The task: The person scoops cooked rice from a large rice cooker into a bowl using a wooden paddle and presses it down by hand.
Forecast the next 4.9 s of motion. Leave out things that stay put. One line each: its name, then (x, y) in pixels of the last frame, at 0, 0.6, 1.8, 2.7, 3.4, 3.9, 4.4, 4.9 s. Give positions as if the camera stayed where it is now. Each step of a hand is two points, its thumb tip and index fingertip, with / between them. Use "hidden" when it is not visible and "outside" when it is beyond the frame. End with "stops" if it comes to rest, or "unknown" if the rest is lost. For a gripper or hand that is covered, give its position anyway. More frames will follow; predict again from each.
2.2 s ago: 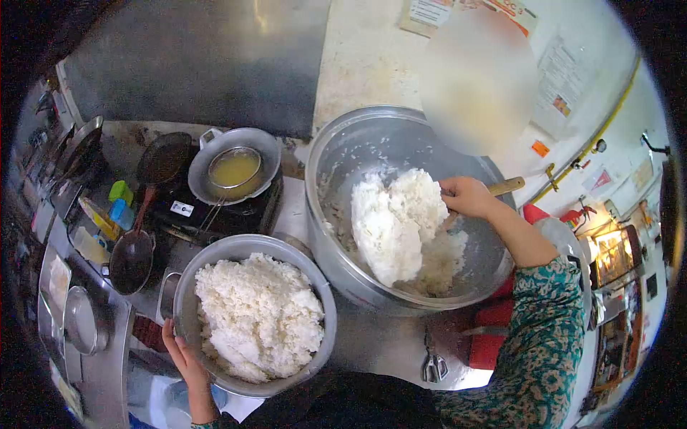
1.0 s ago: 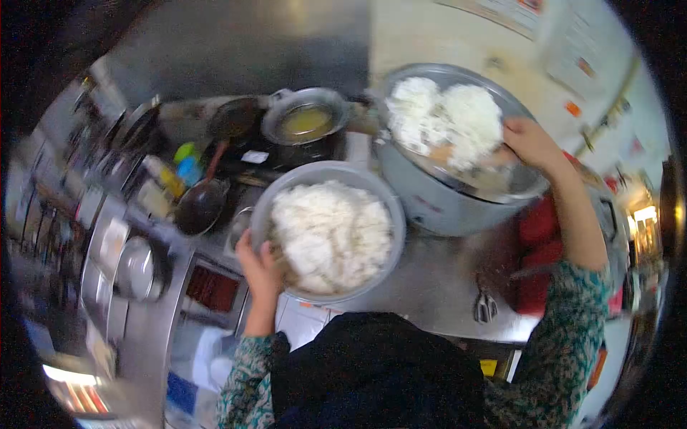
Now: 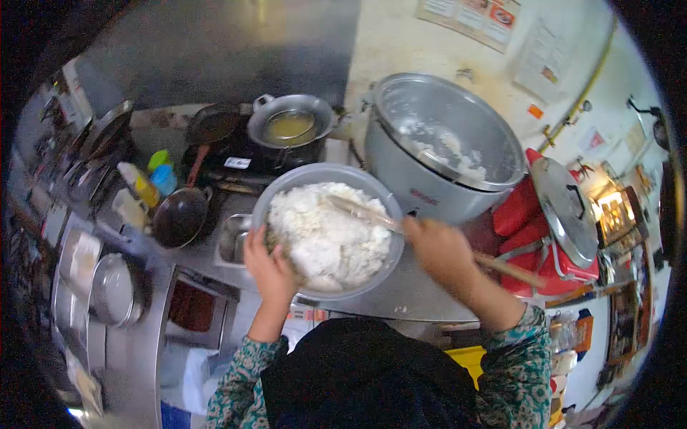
wooden rice paddle: (406, 228) (509, 112) (491, 164) (465, 154) (407, 215) (518, 92) (468, 138) (454, 149)
left hand: (277, 249)/(262, 227) (267, 248)/(248, 235) (265, 246)/(248, 236) (265, 251)/(249, 236) (266, 253)/(250, 233) stops
right hand: (417, 236)/(419, 226) (499, 117)/(501, 117) (483, 165)/(482, 159) (455, 143)/(457, 137) (395, 216)/(390, 196) (522, 103)/(524, 90) (465, 144)/(466, 135) (446, 154)/(451, 149)

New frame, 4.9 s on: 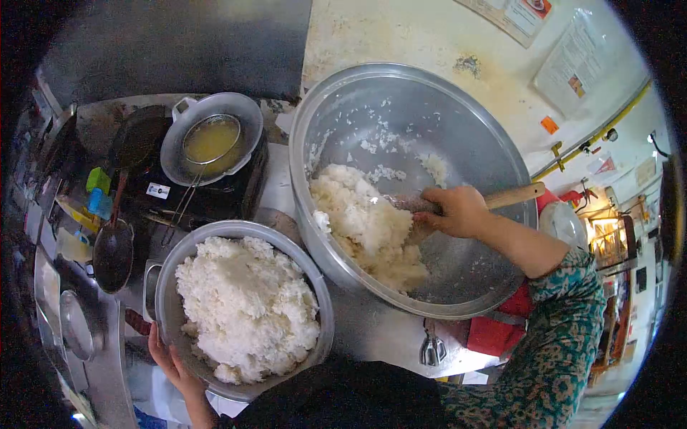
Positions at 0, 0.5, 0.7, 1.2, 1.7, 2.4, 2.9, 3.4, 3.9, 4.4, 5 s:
wooden rice paddle: (435, 208) (471, 227) (485, 222) (488, 258) (318, 354) (324, 344) (249, 304) (228, 372) (269, 379) (296, 361) (338, 366)
left hand: (169, 347)/(153, 328) (168, 350)/(153, 330) (168, 350)/(152, 331) (170, 356)/(152, 339) (170, 359)/(151, 343) (169, 358)/(151, 341) (168, 354)/(148, 339) (167, 358)/(146, 343) (190, 358)/(146, 327) (278, 287)/(263, 251) unknown
right hand: (419, 220)/(430, 204) (461, 223)/(468, 216) (483, 214)/(484, 216) (500, 245)/(500, 256) (322, 356)/(328, 339) (331, 350)/(329, 325) (258, 313)/(251, 294) (256, 388)/(225, 367) (318, 418)/(309, 402) (358, 416)/(344, 393) (406, 427)/(427, 394)

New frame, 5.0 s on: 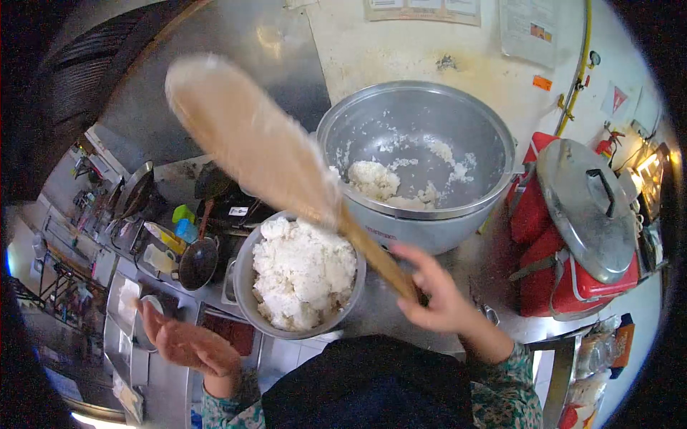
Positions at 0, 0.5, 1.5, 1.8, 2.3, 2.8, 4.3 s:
wooden rice paddle: (313, 193) (426, 56) (413, 161) (436, 164) (412, 163) (327, 256) (284, 294)
left hand: (203, 343)/(173, 321) (298, 338)/(294, 328) (302, 325)/(300, 322) (305, 327)/(302, 323) (295, 355)/(293, 351) (291, 406)/(290, 406) (276, 244)/(270, 225)
right hand: (394, 303)/(393, 248) (436, 69)/(440, 56) (403, 167)/(413, 158) (428, 166)/(445, 162) (398, 148)/(418, 161) (328, 257)/(320, 242) (306, 313)/(284, 288)

